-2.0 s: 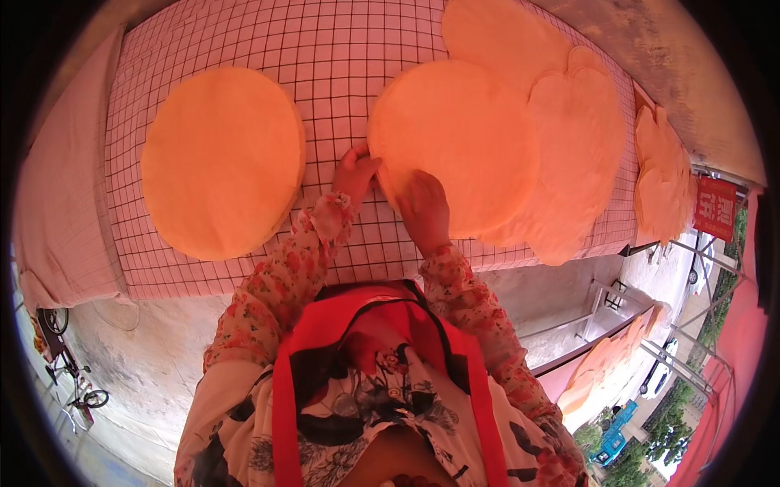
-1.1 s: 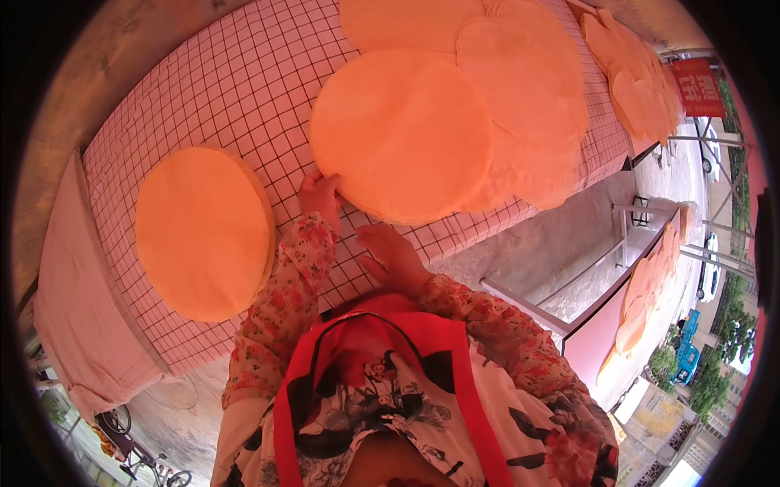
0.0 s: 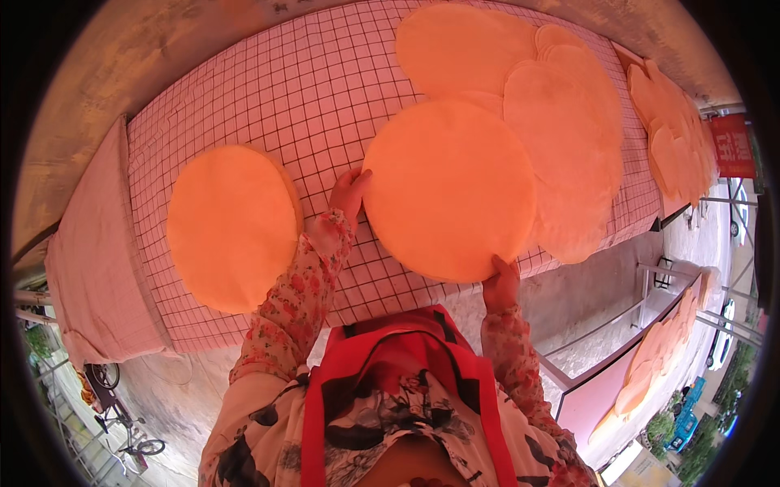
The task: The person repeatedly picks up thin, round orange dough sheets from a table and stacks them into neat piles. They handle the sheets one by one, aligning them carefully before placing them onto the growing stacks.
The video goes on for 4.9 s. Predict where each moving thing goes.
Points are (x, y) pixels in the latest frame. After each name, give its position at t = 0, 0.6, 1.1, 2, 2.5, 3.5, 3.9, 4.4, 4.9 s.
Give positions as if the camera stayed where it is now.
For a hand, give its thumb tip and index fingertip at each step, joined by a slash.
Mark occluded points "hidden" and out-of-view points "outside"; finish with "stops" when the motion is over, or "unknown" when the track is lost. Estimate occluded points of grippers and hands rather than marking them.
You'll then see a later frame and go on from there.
stack of large round orange dough sheets: (448, 190) (382, 160) (212, 227) (239, 229) (234, 230) (287, 172) (284, 175) (286, 173) (256, 189)
left hand: (369, 170)/(370, 170) (263, 139)/(270, 127) (199, 300)/(198, 296) (210, 281)/(200, 276) (190, 271)/(200, 268) (305, 243)/(314, 238) (268, 272)/(265, 269) (266, 243)/(265, 244) (264, 241)/(269, 240)
right hand: (496, 257)/(499, 244) (515, 135)/(501, 93) (289, 191)/(279, 170) (298, 198)/(314, 172) (292, 193)/(296, 196) (290, 95)/(297, 99) (318, 69)/(325, 54) (374, 115)/(381, 81) (278, 258)/(261, 235)

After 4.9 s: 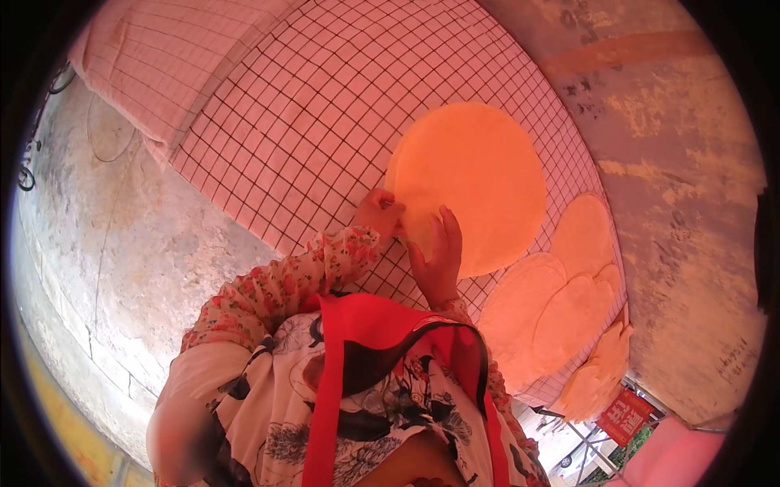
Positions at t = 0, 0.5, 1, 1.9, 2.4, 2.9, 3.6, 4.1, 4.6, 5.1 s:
stack of large round orange dough sheets: (470, 189) (470, 188) (472, 187) (489, 184) (484, 185) (493, 192) (541, 168) (516, 175) (480, 189) (477, 189)
left hand: (402, 203)/(397, 201) (400, 214)/(398, 212) (401, 216)/(402, 215) (411, 209)/(406, 215) (432, 207)/(425, 211) (463, 191)/(460, 192) (515, 117)/(512, 120) (450, 205)/(449, 199) (425, 215)/(419, 216) (407, 195)/(403, 184)
right hand: (417, 240)/(433, 216) (416, 233)/(422, 225) (404, 226)/(416, 209) (452, 217)/(453, 202) (441, 219)/(442, 205) (440, 284)/(443, 264) (568, 221)/(570, 209) (547, 248)/(553, 231) (510, 252)/(518, 237) (469, 253)/(495, 228)

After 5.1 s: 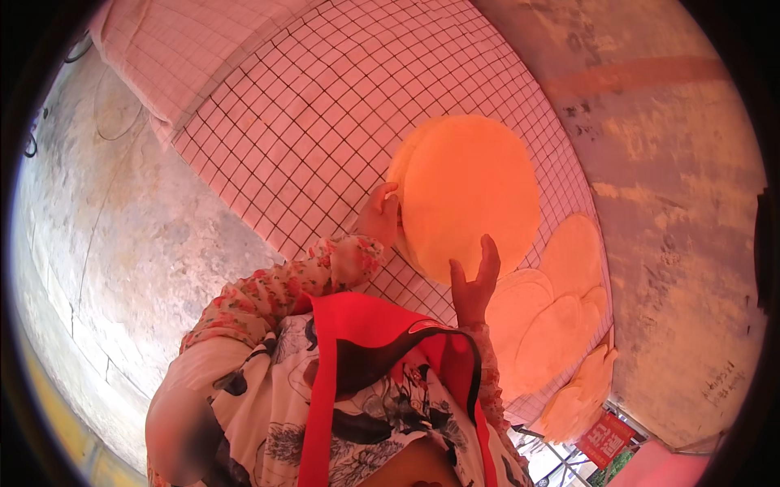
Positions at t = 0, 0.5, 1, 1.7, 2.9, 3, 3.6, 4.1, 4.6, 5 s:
thin round orange dough sheet: hidden hidden hidden hidden hidden hidden (559, 341) (559, 341) (560, 342) (607, 380)
left hand: (401, 200)/(398, 190) (424, 200)/(406, 190) (420, 193)/(404, 187) (399, 186)/(389, 173) (392, 163)/(394, 142) (392, 163)/(392, 140) (403, 204)/(431, 160) (390, 178)/(416, 148) (494, 318)/(494, 314) (517, 340)/(514, 336)
right hand: (458, 262)/(486, 239) (447, 258)/(451, 248) (447, 250)/(452, 228) (425, 247)/(430, 224) (493, 251)/(509, 248) (493, 250)/(510, 248) (483, 237)/(514, 235) (507, 272)/(526, 268) (527, 334)/(527, 335) (611, 386)/(610, 386)

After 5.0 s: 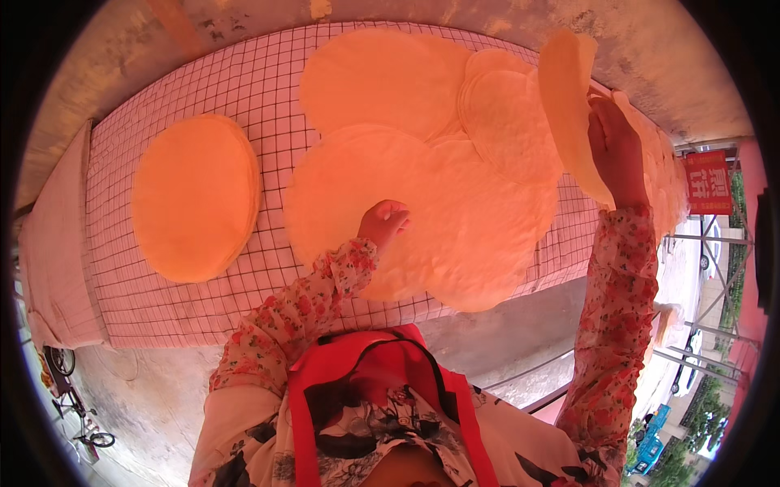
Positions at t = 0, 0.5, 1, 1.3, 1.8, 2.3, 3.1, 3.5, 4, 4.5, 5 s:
thin round orange dough sheet: hidden (408, 263) (547, 108) (520, 125) (520, 125) (520, 125) hidden hidden hidden hidden hidden
thin round orange dough sheet: (570, 116) (433, 192) (438, 195) (433, 191) (434, 190) (453, 181) (549, 101) (513, 125) stops
thin round orange dough sheet: hidden hidden hidden hidden hidden (409, 217) (421, 213) (412, 218) (411, 217) (422, 165) (384, 210)
left hand: (406, 212)/(406, 210) (368, 197)/(387, 197) (386, 233)/(394, 224) (384, 239)/(393, 226) (396, 239)/(400, 235) (387, 239)/(395, 234) (364, 259)/(370, 257) (370, 263)/(378, 261) (376, 263)/(380, 261) (334, 254)/(333, 262) (343, 256)/(350, 260)
right hand: (590, 117)/(591, 117) (403, 237)/(399, 230) (530, 167)/(523, 157) (414, 243)/(413, 239) (404, 253)/(410, 241) (480, 178)/(482, 178) (616, 80)/(609, 69) (411, 259)/(405, 253) (407, 266)/(408, 257) (414, 222)/(404, 213) (363, 281)/(361, 264)

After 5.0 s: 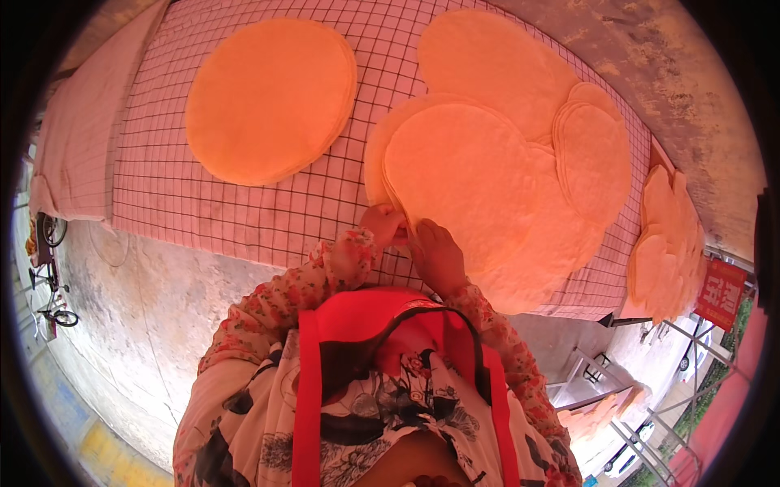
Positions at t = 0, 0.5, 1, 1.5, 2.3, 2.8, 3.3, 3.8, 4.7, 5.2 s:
thin round orange dough sheet: hidden hidden hidden (479, 166) (479, 166) (479, 166) (479, 166) (479, 166) (611, 130) (588, 154)
thin round orange dough sheet: (461, 185) (467, 177) (532, 146) hidden hidden hidden hidden hidden hidden hidden
left hand: (403, 213)/(407, 219) (391, 210)/(390, 210) (374, 200)/(367, 199) (366, 188)/(357, 193) (379, 187)/(371, 194) (395, 181)/(393, 184) (391, 185)/(388, 185) (390, 184)/(392, 184) (378, 184)/(387, 186) (383, 184)/(392, 187)
right hand: (415, 245)/(420, 227) (463, 207)/(469, 210) (476, 192)/(474, 182) (417, 215)/(418, 212) (414, 215)/(414, 208) (402, 222)/(410, 209) (412, 219)/(411, 213) (401, 207)/(408, 188) (557, 162)/(553, 137) (414, 223)/(406, 204)

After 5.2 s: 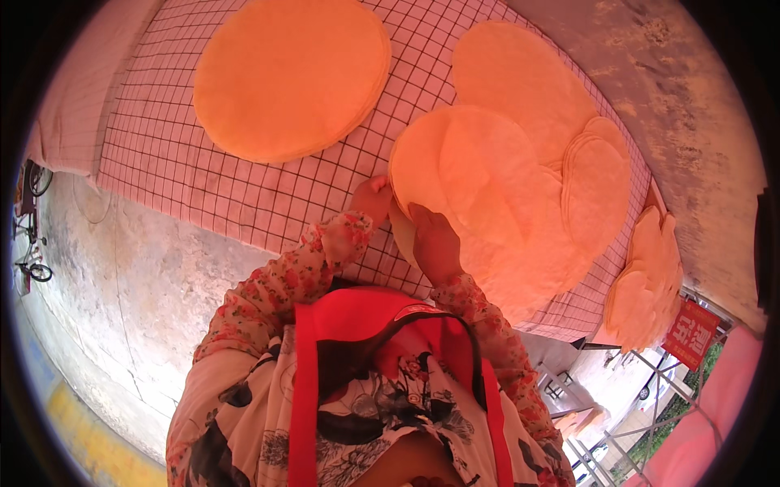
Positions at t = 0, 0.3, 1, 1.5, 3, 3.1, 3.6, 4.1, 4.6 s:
stack of large round orange dough sheets: (466, 191) (464, 190) (455, 194) (459, 193) (473, 192) (474, 192) (479, 190) (521, 202) (517, 171)
left hand: (394, 182)/(401, 186) (395, 184)/(401, 186) (383, 185)/(389, 187) (387, 185)/(391, 186) (397, 188)/(407, 189) (399, 189)/(409, 189) (409, 198)/(417, 194) (417, 208)/(427, 214) (406, 163)/(440, 162)
right hand: (419, 227)/(415, 206) (416, 237)/(422, 216) (504, 220)/(525, 200) (531, 188)/(532, 198) (410, 196)/(424, 192) (414, 193)/(425, 195) (417, 188)/(426, 191) (542, 159)/(543, 121) (575, 246)/(582, 225)

